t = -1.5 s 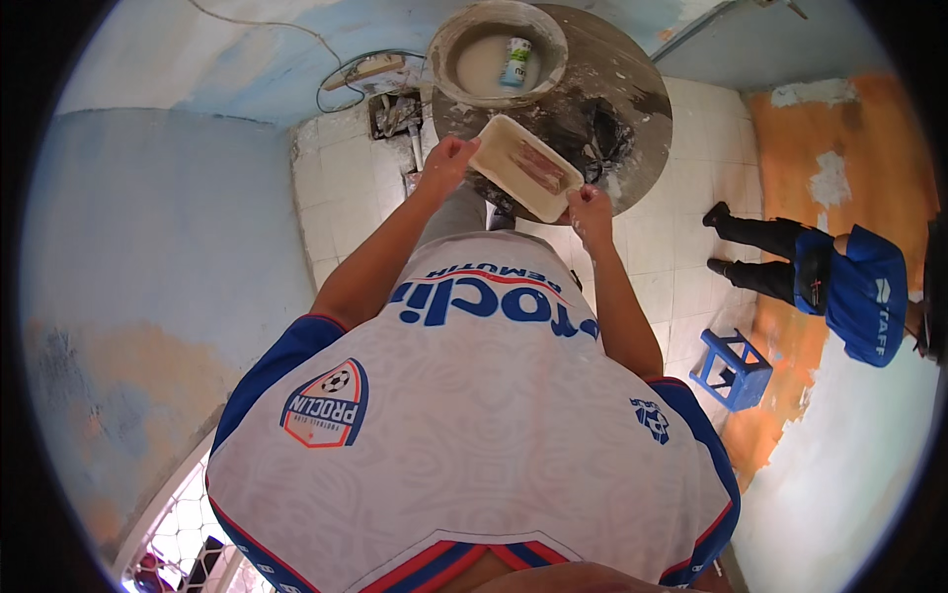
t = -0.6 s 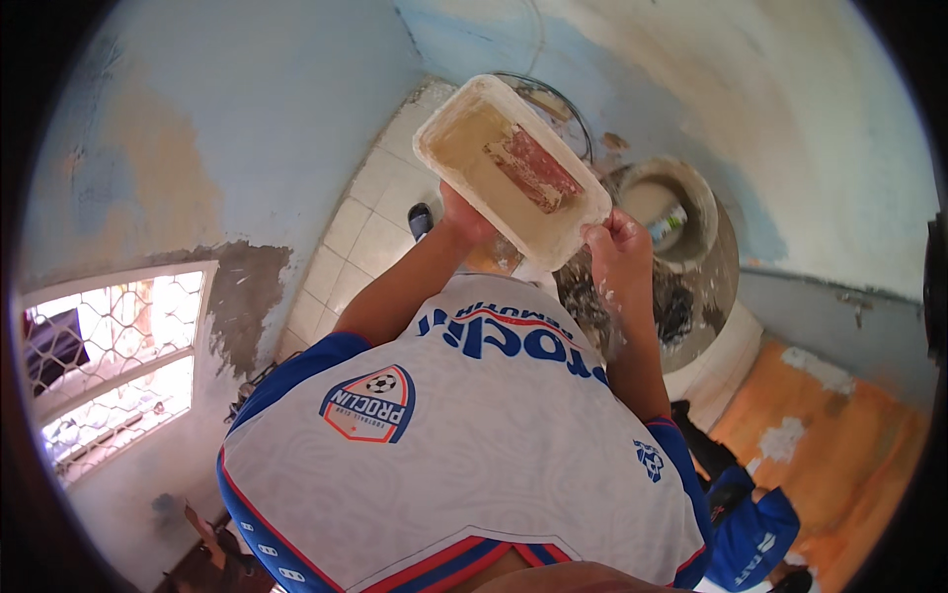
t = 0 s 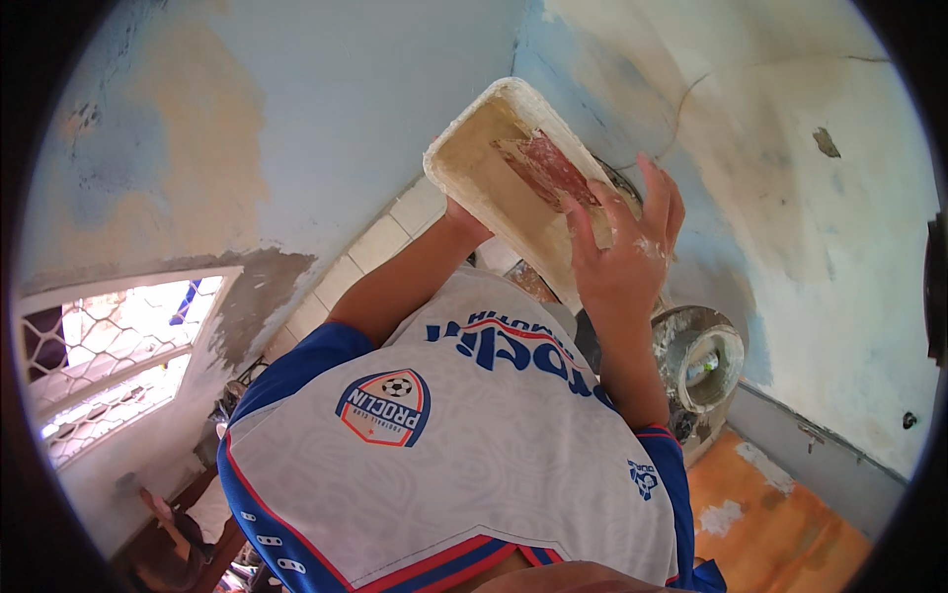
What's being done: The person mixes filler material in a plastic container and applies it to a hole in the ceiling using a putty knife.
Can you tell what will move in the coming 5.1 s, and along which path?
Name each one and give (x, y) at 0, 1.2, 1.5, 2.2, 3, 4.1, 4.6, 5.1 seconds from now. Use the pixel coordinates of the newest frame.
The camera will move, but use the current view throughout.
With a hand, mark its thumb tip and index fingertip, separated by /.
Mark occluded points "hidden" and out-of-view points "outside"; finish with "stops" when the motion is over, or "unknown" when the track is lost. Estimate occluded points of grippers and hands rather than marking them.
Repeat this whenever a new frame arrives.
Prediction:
white plastic filler tub: (526, 185) hidden hidden (485, 123) (463, 121) (465, 126) (480, 117) (511, 91)
red putty scraper: (548, 169) (455, 124) (470, 99) (462, 105) (445, 84) (438, 73) (449, 98) (502, 45)
right hand: (575, 207)/(599, 189) (480, 131)/(480, 118) (485, 114)/(481, 100) (471, 117)/(469, 106) (456, 102)/(458, 89) (449, 92)/(446, 71) (477, 116)/(460, 88) (526, 70)/(508, 43)

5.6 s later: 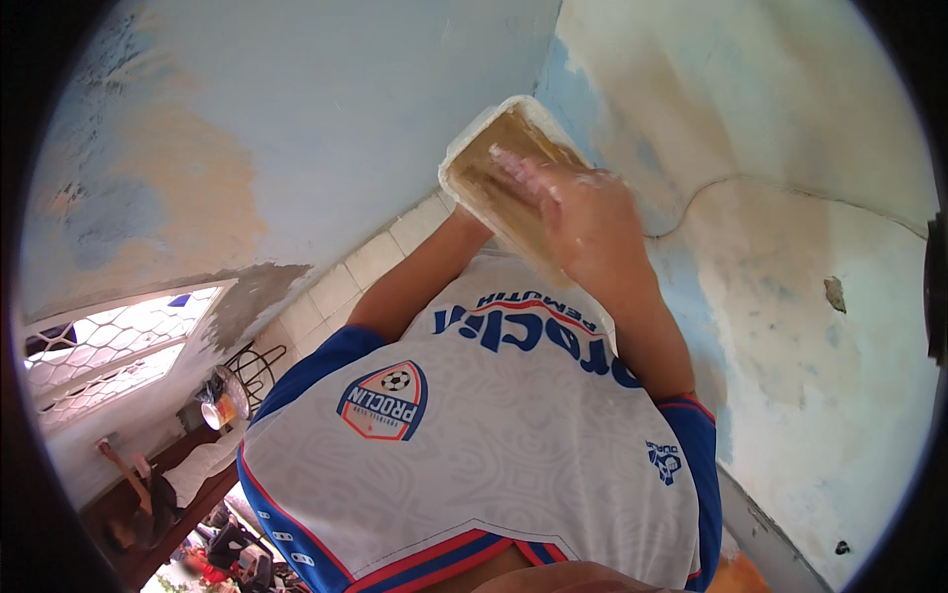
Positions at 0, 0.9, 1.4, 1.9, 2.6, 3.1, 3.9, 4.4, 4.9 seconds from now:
white plastic filler tub: (521, 181) (549, 122) (546, 90) (538, 91) (565, 126) (569, 175) (604, 234) (592, 210) (548, 135)
red putty scraper: (520, 173) (513, 86) (549, 65) (535, 50) (561, 95) (591, 150) (590, 252) (579, 214) (558, 122)
left hand: (469, 136)/(527, 124) (502, 61)/(558, 75) (504, 45)/(552, 55) (501, 56)/(552, 69) (501, 79)/(569, 83) (511, 118)/(581, 135) (533, 180)/(605, 193) (514, 152)/(585, 167) (493, 73)/(564, 92)
right hand: (548, 187)/(531, 162) (526, 103)/(536, 95) (543, 81)/(558, 75) (548, 57)/(558, 52) (556, 97)/(571, 90) (586, 164)/(595, 153) (602, 266)/(604, 235) (588, 229)/(591, 194) (566, 126)/(572, 106)

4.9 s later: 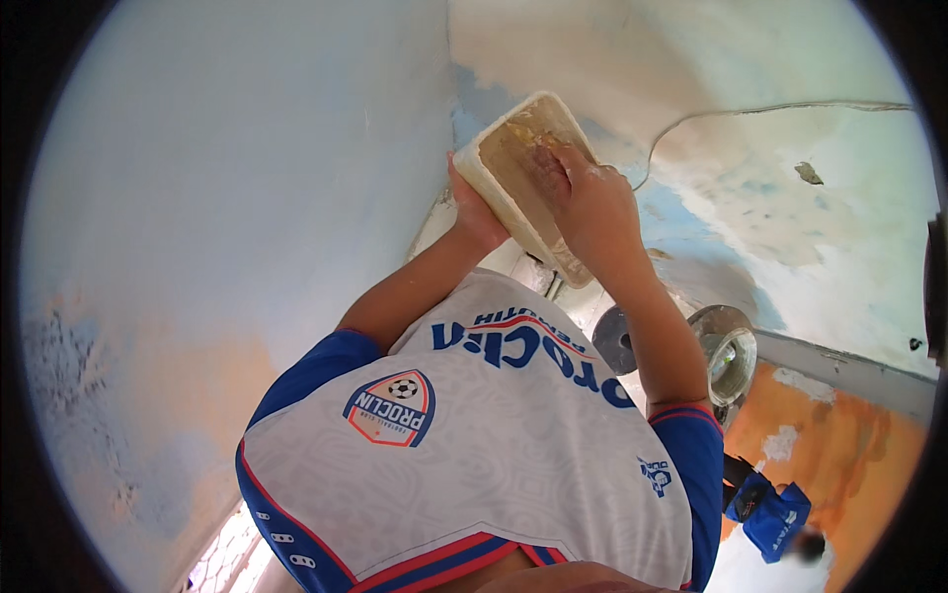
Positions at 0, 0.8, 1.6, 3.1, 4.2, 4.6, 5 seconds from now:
white plastic filler tub: (530, 181) (530, 152) (532, 142) (597, 188) (613, 231) (600, 215) (574, 172)
red putty scraper: (550, 175) (584, 131) (571, 120) (681, 186) (680, 252) (616, 219) (595, 149)
left hand: (448, 148)/(520, 131) (442, 97)/(519, 108) (454, 83)/(529, 98) (528, 119)/(600, 125) (538, 179)/(603, 170) (514, 169)/(579, 159) (487, 120)/(559, 115)
right hand: (558, 176)/(552, 153) (599, 148)/(605, 136) (592, 127)/(597, 107) (709, 212)/(716, 191) (685, 270)/(684, 252) (635, 241)/(630, 221) (602, 174)/(601, 158)

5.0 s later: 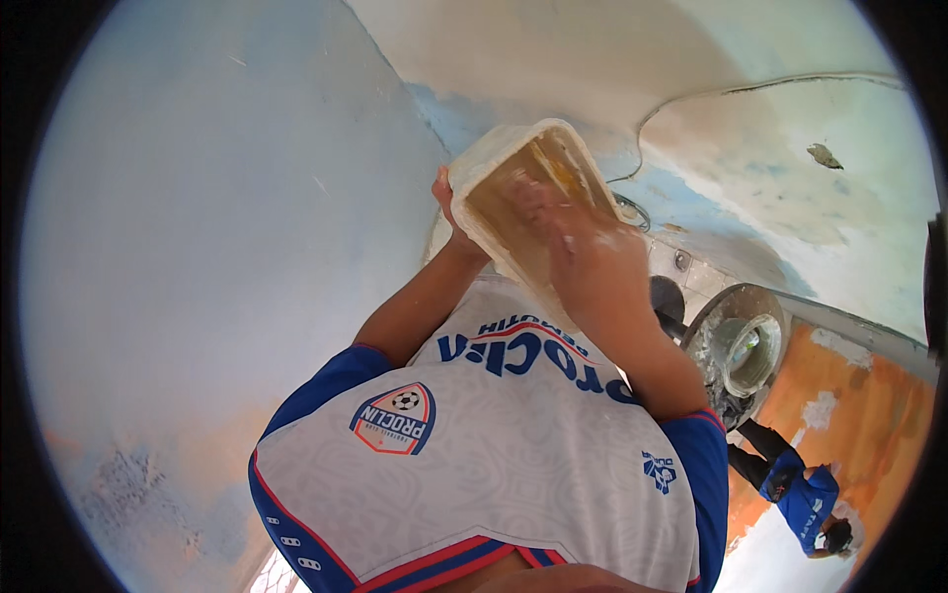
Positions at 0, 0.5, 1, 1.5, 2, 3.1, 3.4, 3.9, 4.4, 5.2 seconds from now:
white plastic filler tub: (533, 205) (510, 162) (499, 147) (491, 155) (482, 139) (474, 139) (471, 153) (469, 156) (468, 153) (489, 160)
red putty scraper: (533, 197) (502, 150) (517, 127) (485, 136) (451, 152) (452, 146) (459, 112) (443, 154) (456, 138) (457, 145)
left hand: (430, 165)/(505, 143) (414, 122)/(487, 104) (407, 110)/(483, 96) (406, 118)/(475, 104) (397, 114)/(467, 93) (385, 120)/(451, 92) (387, 121)/(457, 96) (384, 125)/(456, 102) (376, 121)/(452, 97) (404, 121)/(476, 105)
right hand: (545, 227)/(542, 206) (510, 158)/(516, 134) (521, 142)/(530, 127) (495, 150)/(494, 132) (456, 159)/(462, 140) (453, 154)/(461, 141) (466, 125)/(472, 111) (441, 160)/(448, 151) (452, 148)/(462, 133) (473, 162)/(460, 141)

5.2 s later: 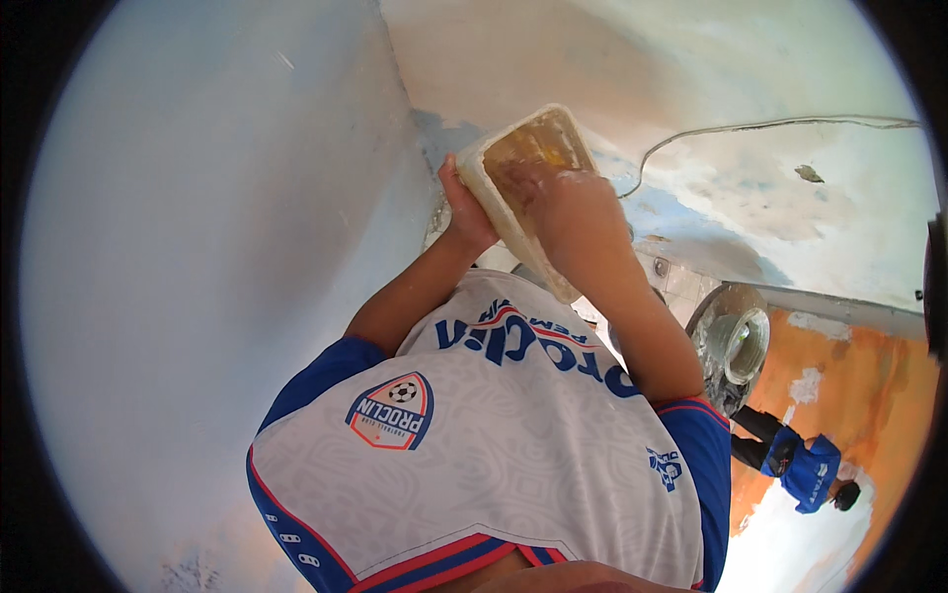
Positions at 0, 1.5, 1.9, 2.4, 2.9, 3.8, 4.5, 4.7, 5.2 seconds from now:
white plastic filler tub: (530, 193) (658, 228) (665, 229) (643, 219) (611, 187) (566, 179) (554, 173) (553, 172) (546, 172)
red putty scraper: (518, 181) (682, 203) (692, 217) (668, 196) (630, 155) (576, 129) (535, 141) (534, 135) (549, 125)
left hand: (443, 151)/(515, 137) (596, 212)/(635, 178) (603, 215)/(642, 183) (561, 196)/(627, 167) (526, 146)/(588, 131) (480, 130)/(545, 120) (464, 126)/(529, 114) stops
right hand: (537, 199)/(520, 177) (694, 226)/(677, 202) (704, 237)/(688, 214) (686, 204)/(672, 182) (644, 173)/(634, 147) (589, 152)/(584, 121) (552, 148)/(540, 128) (550, 142)/(538, 127) (551, 151)/(546, 126)

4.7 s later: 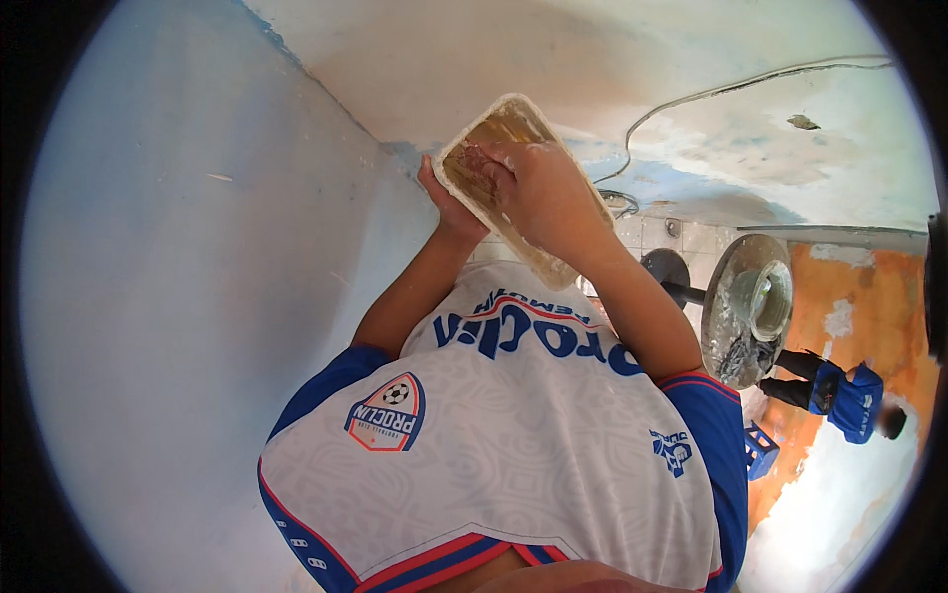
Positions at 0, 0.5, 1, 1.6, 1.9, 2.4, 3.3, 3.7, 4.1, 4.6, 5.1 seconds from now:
white plastic filler tub: (518, 184) (512, 186) (505, 183) (502, 174) (499, 178) (498, 177) (499, 182) (495, 185) (546, 178) (615, 169) (663, 181)
red putty scraper: (478, 165) (494, 147) (497, 137) (490, 184) (488, 175) (495, 168) (499, 141) (502, 154) (582, 164) (687, 193) (745, 217)
left hand: (415, 158)/(483, 129) (417, 156)/(482, 127) (420, 159)/(479, 125) (433, 161)/(490, 137) (425, 168)/(479, 137) (423, 169)/(477, 137) (415, 162)/(469, 127) (409, 165)/(469, 124) (448, 156)/(514, 118) (533, 157)/(587, 132) (600, 175)/(639, 147)
right hand: (496, 168)/(481, 153) (502, 175)/(491, 147) (515, 163)/(507, 133) (505, 189)/(505, 179) (499, 180)/(505, 165) (498, 180)/(505, 166) (517, 159)/(511, 142) (510, 151)/(513, 135) (611, 151)/(608, 136) (688, 193)/(687, 181) (747, 224)/(748, 215)

